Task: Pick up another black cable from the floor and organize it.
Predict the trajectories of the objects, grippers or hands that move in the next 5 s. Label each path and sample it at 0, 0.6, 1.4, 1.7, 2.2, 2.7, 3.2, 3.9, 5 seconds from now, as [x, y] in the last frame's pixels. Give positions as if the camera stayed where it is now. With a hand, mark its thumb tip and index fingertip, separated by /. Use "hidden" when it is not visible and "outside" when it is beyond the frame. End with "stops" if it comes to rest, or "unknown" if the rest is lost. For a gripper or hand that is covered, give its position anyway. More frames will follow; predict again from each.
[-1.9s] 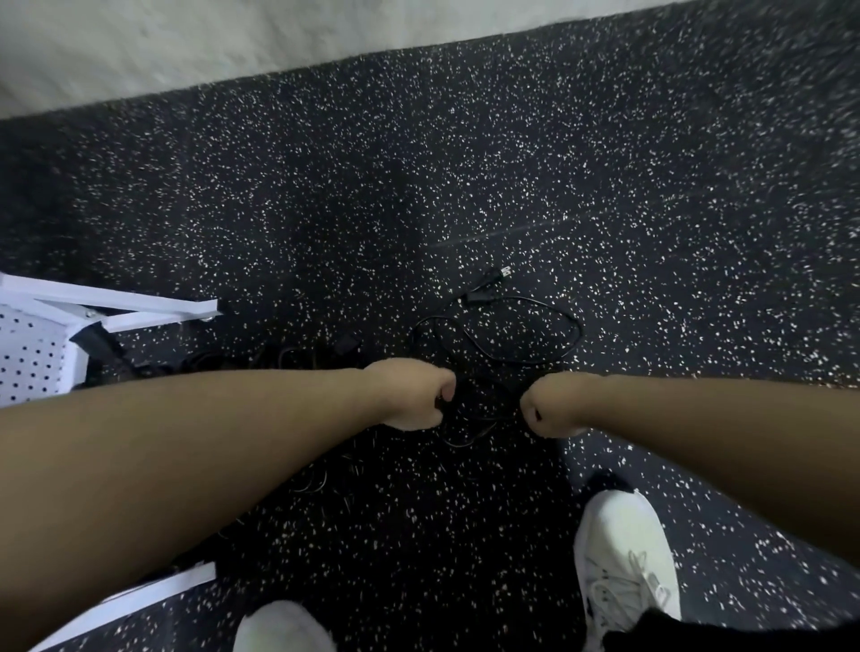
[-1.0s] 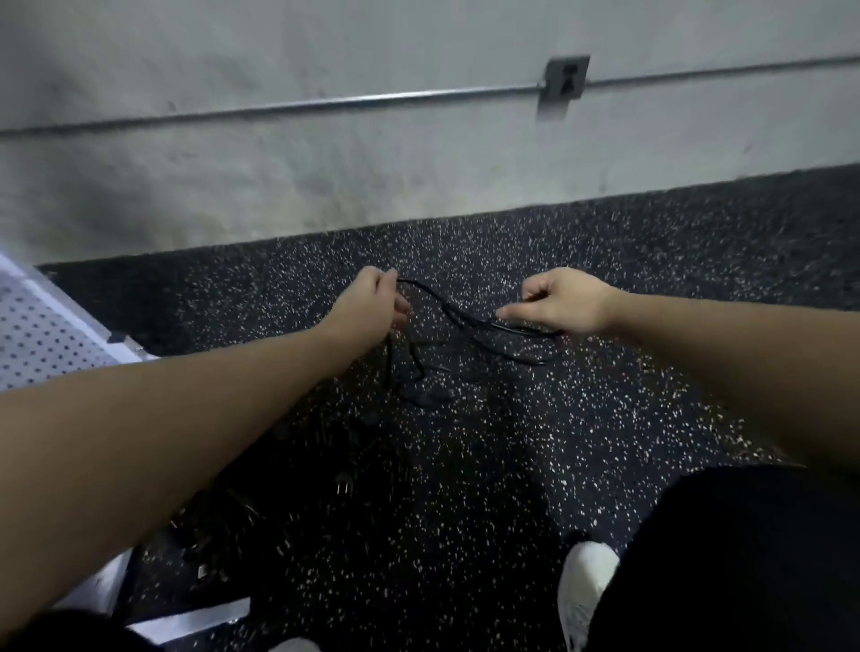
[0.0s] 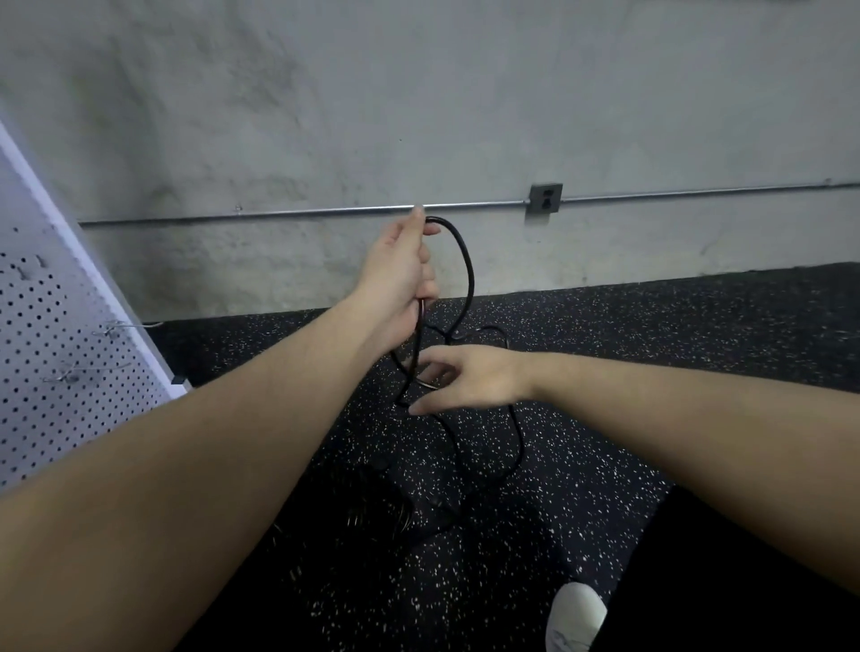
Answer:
black power cable: [446, 336] [451, 338] [445, 369] [437, 375] [464, 351] [471, 330] [456, 325] [476, 330] [418, 329]
left hand: [418, 210]/[432, 232] [451, 265]/[478, 306] [446, 270]/[448, 276] [417, 274]/[433, 274] [446, 267]/[446, 288] [518, 341]/[500, 309] [471, 288]/[483, 309] [490, 328]/[501, 343] [390, 268]/[372, 246]
right hand: [407, 407]/[401, 364] [467, 253]/[452, 274] [442, 386]/[430, 384] [421, 378]/[409, 384] [461, 272]/[466, 299] [504, 231]/[488, 251] [494, 239]/[461, 246] [508, 241]/[497, 248] [460, 304]/[464, 320]

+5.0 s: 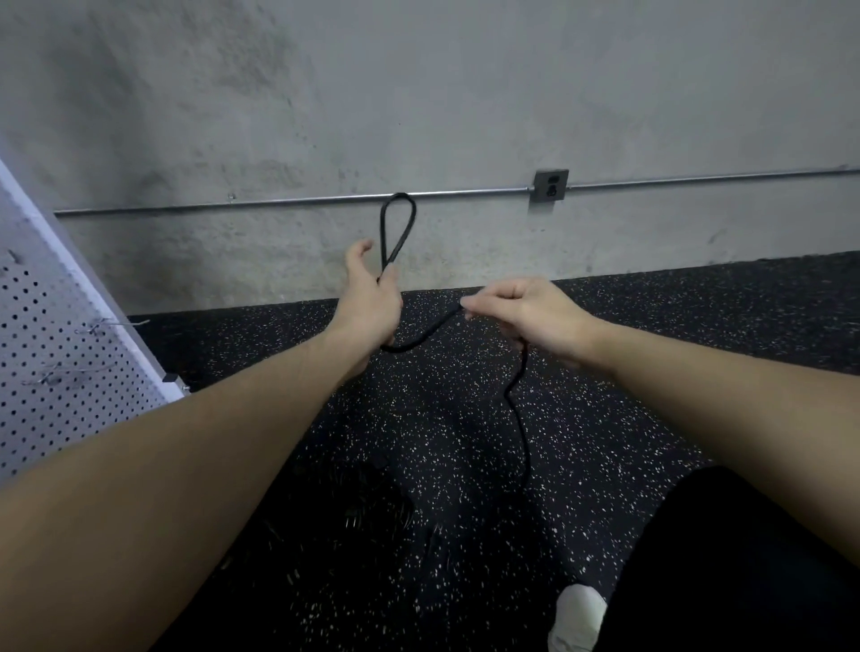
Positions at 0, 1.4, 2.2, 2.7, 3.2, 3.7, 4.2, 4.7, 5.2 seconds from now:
black power cable: [417, 329] [490, 308] [425, 288] [425, 308] [464, 295] [473, 302] [473, 302] [431, 283] [393, 288]
left hand: [387, 263]/[368, 240] [516, 327]/[500, 316] [434, 265]/[446, 248] [422, 275]/[426, 277] [459, 297]/[458, 313] [483, 305]/[482, 331] [498, 290]/[499, 323] [440, 251]/[453, 277] [399, 250]/[404, 278]
right hand: [461, 304]/[466, 320] [500, 211]/[524, 237] [446, 321]/[448, 388] [457, 286]/[449, 316] [481, 255]/[475, 276] [477, 233]/[502, 244] [492, 210]/[492, 238] [453, 280]/[454, 329] [520, 340]/[484, 333]

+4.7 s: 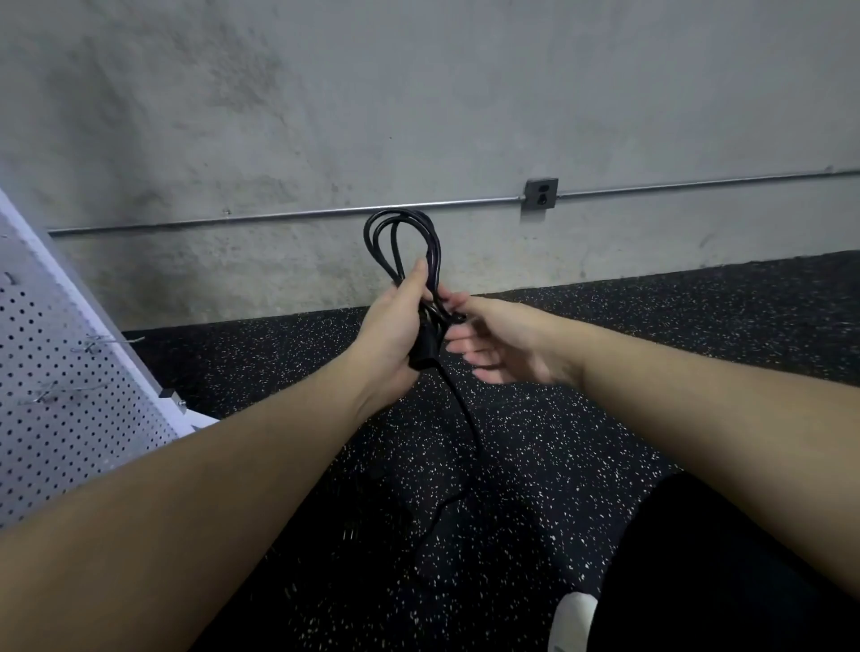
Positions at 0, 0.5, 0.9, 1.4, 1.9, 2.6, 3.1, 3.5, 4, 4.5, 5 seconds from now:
black power cable: [419, 296] [383, 301] [363, 296] [403, 298] [397, 294] [435, 321] [454, 325] [445, 317] [460, 315] [380, 280] [406, 307]
left hand: [427, 264]/[441, 289] [388, 264]/[393, 291] [361, 255]/[371, 278] [420, 284]/[418, 304] [418, 280]/[416, 304] [474, 312]/[453, 345] [467, 323]/[474, 369] [458, 297]/[468, 314] [492, 352]/[466, 337] [412, 290]/[418, 272] [435, 319]/[435, 317]
right hand: [441, 292]/[443, 340] [509, 348]/[474, 343] [463, 390]/[426, 380] [441, 391]/[448, 384] [434, 371]/[479, 390] [439, 274]/[450, 295] [455, 271]/[489, 273] [448, 250]/[470, 277] [480, 228]/[500, 252] [435, 371]/[450, 388] [444, 316]/[423, 331]

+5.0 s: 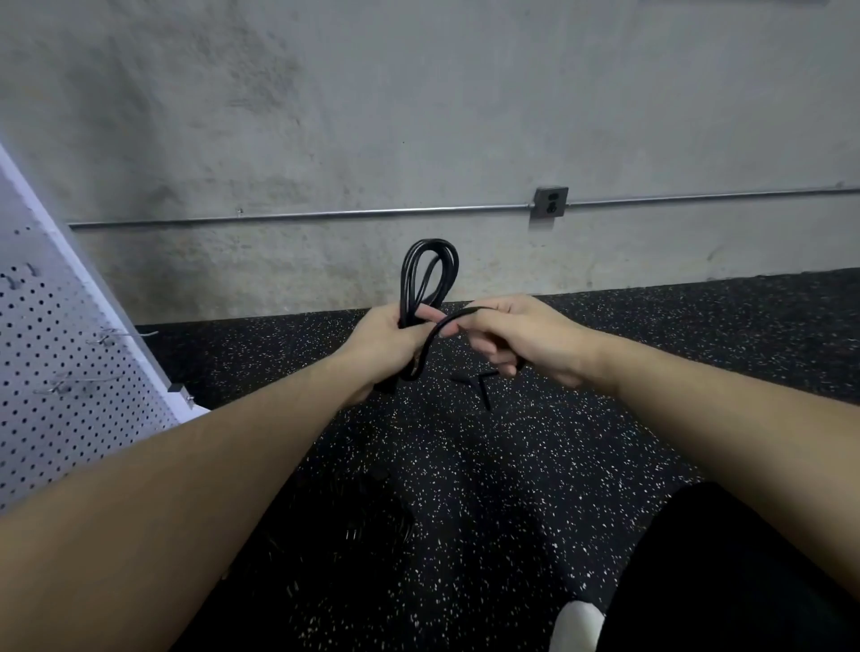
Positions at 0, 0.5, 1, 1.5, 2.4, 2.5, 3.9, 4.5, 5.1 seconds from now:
black power cable: [421, 309] [455, 324] [484, 351] [466, 306] [448, 346] [454, 350] [458, 335] [443, 361] [443, 304]
left hand: [448, 323]/[447, 320] [481, 300]/[476, 359] [497, 381]/[481, 403] [498, 350]/[467, 340] [429, 310]/[415, 337] [437, 304]/[415, 360] [444, 323]/[433, 334] [423, 342]/[405, 365] [440, 292]/[432, 264]
right hand: [458, 320]/[436, 334] [468, 268]/[488, 283] [495, 255]/[485, 275] [476, 301]/[475, 338] [436, 334]/[431, 326] [445, 322]/[446, 310] [459, 346]/[461, 382] [452, 313]/[444, 309] [445, 352]/[434, 360]

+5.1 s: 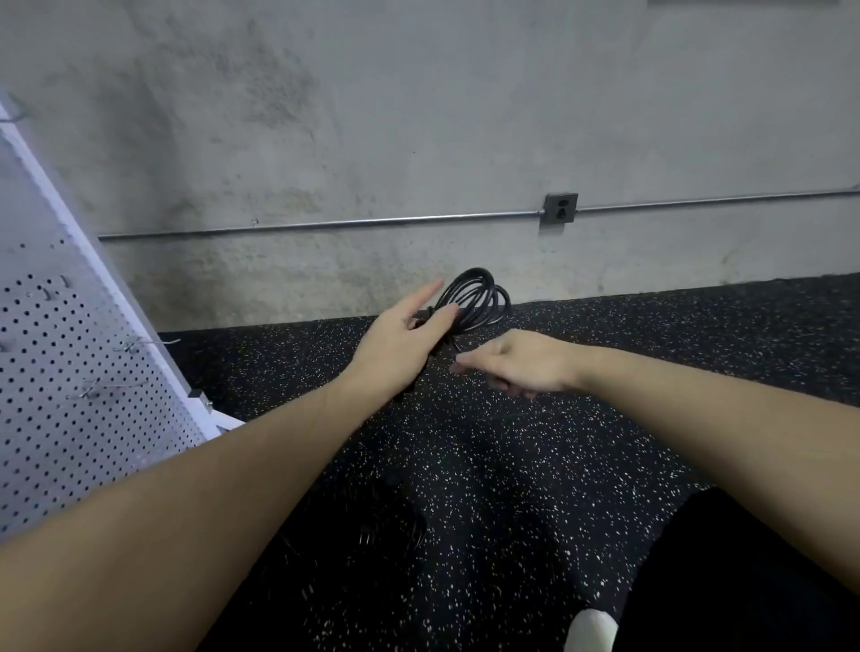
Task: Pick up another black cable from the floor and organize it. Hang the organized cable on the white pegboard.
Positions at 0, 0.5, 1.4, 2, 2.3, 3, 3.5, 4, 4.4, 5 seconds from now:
black power cable: [454, 312] [421, 318] [434, 310] [446, 314] [442, 335] [417, 344] [362, 388] [344, 455] [350, 490] [328, 494]
left hand: [452, 301]/[443, 273] [416, 309]/[408, 325] [438, 303]/[427, 303] [442, 306]/[431, 306] [439, 312]/[442, 331] [422, 306]/[420, 316] [368, 365]/[365, 367] [343, 446]/[336, 436] [335, 481]/[334, 474] [269, 437]/[260, 443]
right hand: [457, 359]/[446, 367] [453, 359]/[446, 334] [441, 311]/[435, 321] [449, 302]/[446, 310] [446, 318]/[464, 306] [439, 306]/[427, 309] [398, 354]/[384, 328] [362, 436]/[350, 422] [362, 458]/[347, 454] [326, 454]/[317, 462]

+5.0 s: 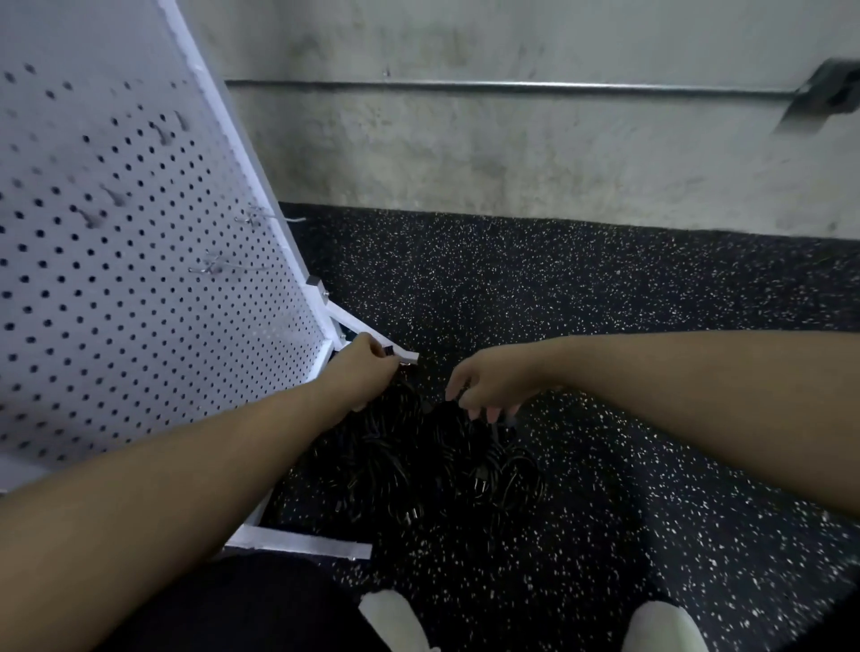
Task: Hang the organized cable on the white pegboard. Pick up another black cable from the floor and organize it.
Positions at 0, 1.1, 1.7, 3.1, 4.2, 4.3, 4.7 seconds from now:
thick bundled black cable: [380, 423] [400, 403] [386, 232] outside outside outside outside
left hand: [395, 357]/[385, 361] [391, 380]/[380, 381] [375, 201]/[376, 193] unknown
right hand: [461, 395]/[446, 398] [408, 374]/[422, 366] [386, 153]/[384, 167] unknown

